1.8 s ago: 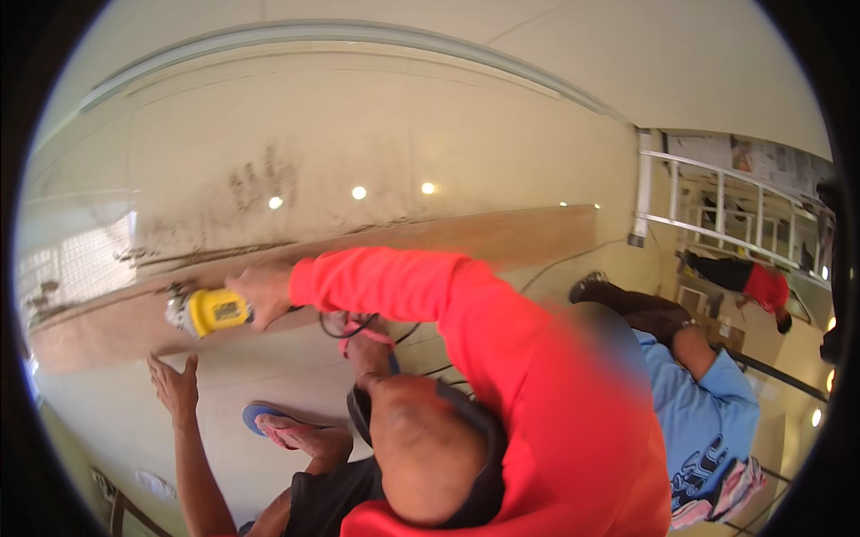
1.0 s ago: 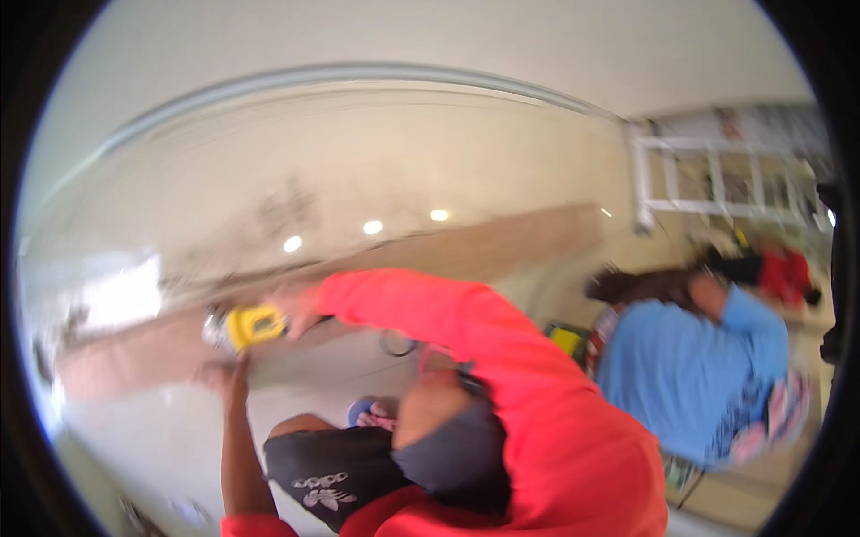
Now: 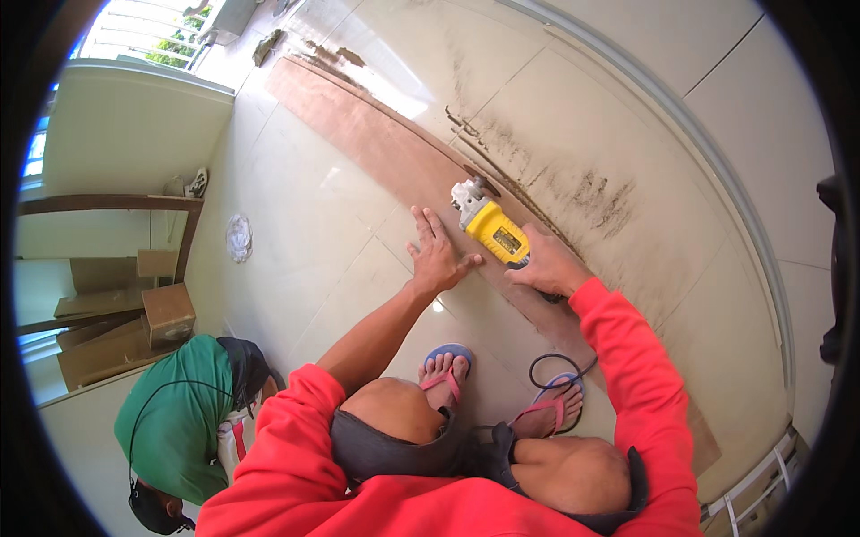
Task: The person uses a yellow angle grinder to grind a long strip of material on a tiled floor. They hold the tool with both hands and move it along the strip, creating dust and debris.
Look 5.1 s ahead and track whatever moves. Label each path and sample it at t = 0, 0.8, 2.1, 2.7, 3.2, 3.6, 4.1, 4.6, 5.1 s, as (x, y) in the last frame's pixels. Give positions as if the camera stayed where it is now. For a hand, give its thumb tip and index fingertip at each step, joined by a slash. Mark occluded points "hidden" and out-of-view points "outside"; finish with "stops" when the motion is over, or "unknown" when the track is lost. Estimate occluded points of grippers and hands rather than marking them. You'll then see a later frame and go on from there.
yellow angle grinder: (493, 230) (477, 219) (468, 210) (470, 210) (472, 210) (472, 210) (473, 213) (476, 215) (479, 217)
left hand: (480, 262)/(425, 210) (460, 242)/(408, 195) (472, 255)/(419, 200) stops
right hand: (509, 271)/(527, 243) (491, 260)/(505, 232) (482, 259)/(495, 221) (483, 259)/(497, 220) (483, 260)/(500, 221) (481, 259)/(500, 221) (482, 261)/(502, 225) (482, 261)/(502, 224) (489, 261)/(505, 229)

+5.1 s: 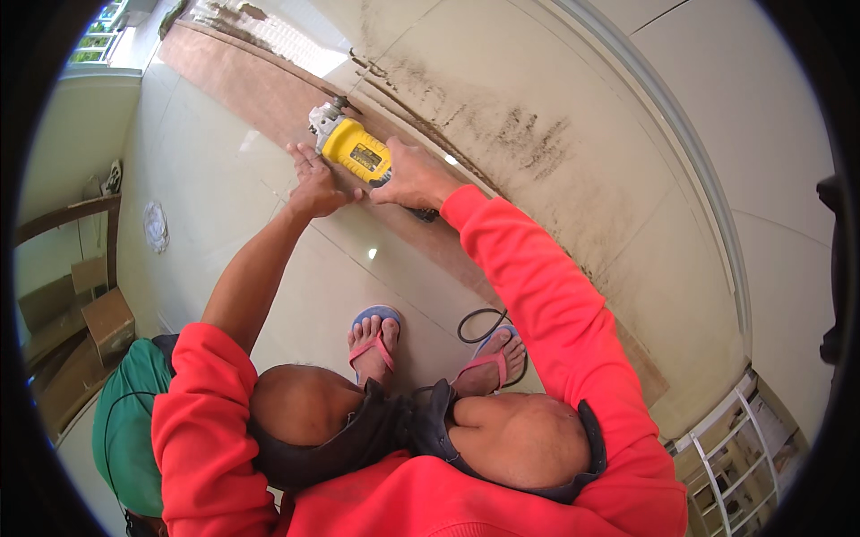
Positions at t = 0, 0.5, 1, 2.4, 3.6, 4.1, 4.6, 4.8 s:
yellow angle grinder: (356, 149) (358, 150) (360, 151) (367, 157) (376, 162) stops
right hand: (371, 197)/(392, 159) (376, 196)/(395, 161) (382, 198)/(397, 161) (390, 204)/(404, 165) (398, 210)/(413, 173) stops

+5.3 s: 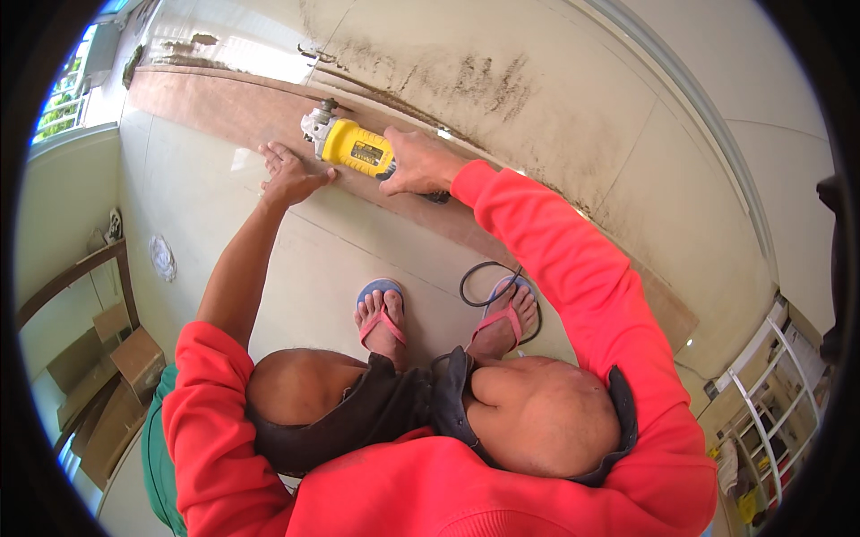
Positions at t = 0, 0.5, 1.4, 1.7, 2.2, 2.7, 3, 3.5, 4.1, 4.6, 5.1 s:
yellow angle grinder: (355, 148) (360, 148) (364, 150) (368, 151) (372, 154) (377, 156) (379, 156) (379, 156) (383, 159) stops
right hand: (386, 188)/(395, 148) (391, 188)/(398, 150) (396, 191)/(405, 153) (399, 191)/(406, 154) (405, 193)/(412, 157) (409, 195)/(415, 158) (410, 195)/(418, 158) (411, 199)/(418, 161) (415, 202)/(421, 164) stops

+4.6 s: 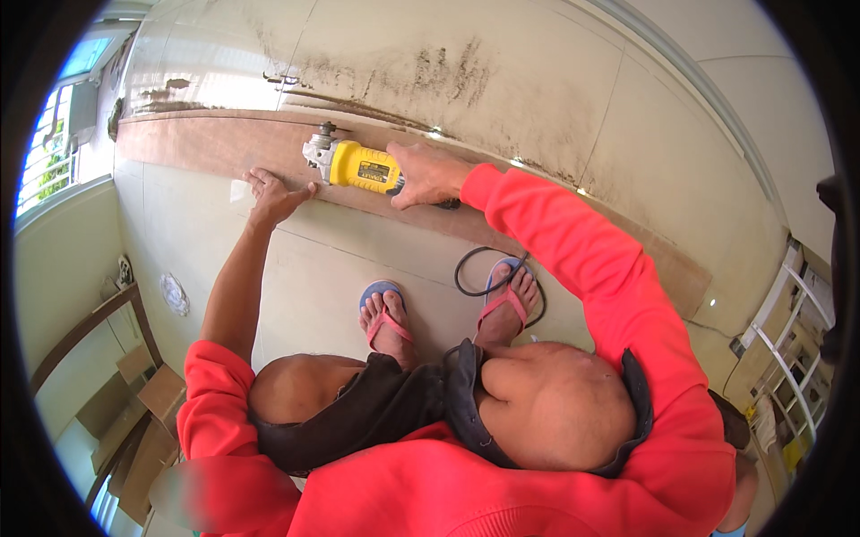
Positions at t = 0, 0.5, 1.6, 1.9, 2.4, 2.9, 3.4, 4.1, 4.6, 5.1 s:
yellow angle grinder: (361, 166) (363, 166) (371, 168) (372, 169) (374, 168) (379, 170) (382, 170) (388, 172) (391, 173) (396, 175)
right hand: (398, 203)/(399, 164) (400, 203)/(400, 164) (409, 205)/(410, 167) (408, 205)/(413, 168) (410, 205)/(413, 168) (416, 205)/(418, 169) (419, 205)/(421, 168) (425, 207)/(426, 166) (428, 209)/(429, 168) (431, 210)/(432, 169)

